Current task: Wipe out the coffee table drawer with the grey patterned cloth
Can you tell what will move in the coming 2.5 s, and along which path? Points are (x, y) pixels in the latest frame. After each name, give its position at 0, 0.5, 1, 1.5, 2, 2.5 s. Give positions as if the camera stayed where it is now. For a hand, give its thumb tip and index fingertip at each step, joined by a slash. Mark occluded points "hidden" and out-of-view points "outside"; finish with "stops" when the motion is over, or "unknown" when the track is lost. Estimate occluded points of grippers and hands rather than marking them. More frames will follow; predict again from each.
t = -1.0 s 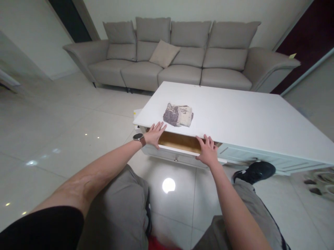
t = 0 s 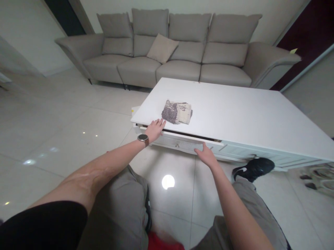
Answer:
left hand: (161, 134)/(166, 122) (162, 132)/(168, 121) (162, 130)/(167, 121) (163, 129)/(167, 122) (163, 128)/(167, 122) (186, 155)/(187, 149)
right hand: (196, 149)/(202, 143) (199, 150)/(202, 140) (200, 152)/(201, 143) (199, 155)/(199, 150) (190, 175)/(185, 168) (252, 208)/(255, 207)

